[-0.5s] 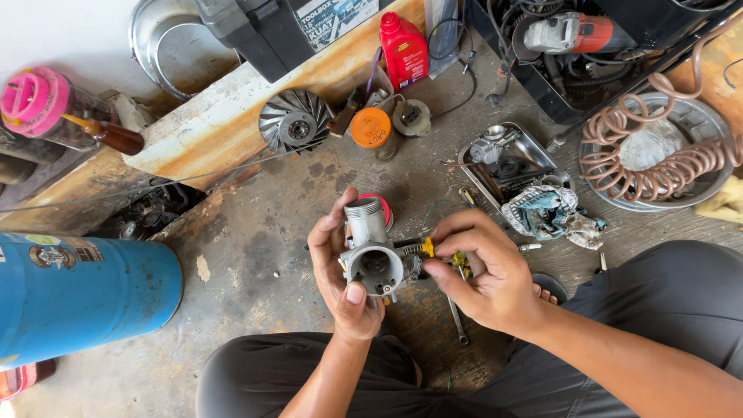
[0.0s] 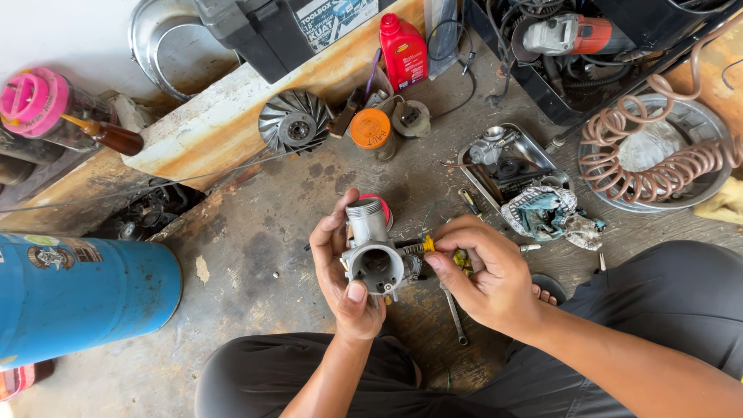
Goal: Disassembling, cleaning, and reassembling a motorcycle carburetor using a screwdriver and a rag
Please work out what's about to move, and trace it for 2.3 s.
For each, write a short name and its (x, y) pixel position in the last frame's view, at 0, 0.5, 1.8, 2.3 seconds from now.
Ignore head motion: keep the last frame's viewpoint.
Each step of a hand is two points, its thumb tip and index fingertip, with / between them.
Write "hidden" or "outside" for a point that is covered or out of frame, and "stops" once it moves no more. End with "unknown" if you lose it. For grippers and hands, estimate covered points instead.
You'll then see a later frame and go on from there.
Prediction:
silver metal carburetor: (373, 253) (373, 252) (391, 241) (392, 239)
yellow-knobbed adjustment screw with spring: (425, 245) (425, 248) (439, 228) (440, 225)
left hand: (360, 289)/(338, 220) (356, 285)/(340, 220) (427, 276)/(362, 196) (422, 274)/(360, 197)
right hand: (432, 256)/(436, 253) (426, 258)/(433, 249) (445, 243)/(453, 233) (440, 247)/(444, 212)

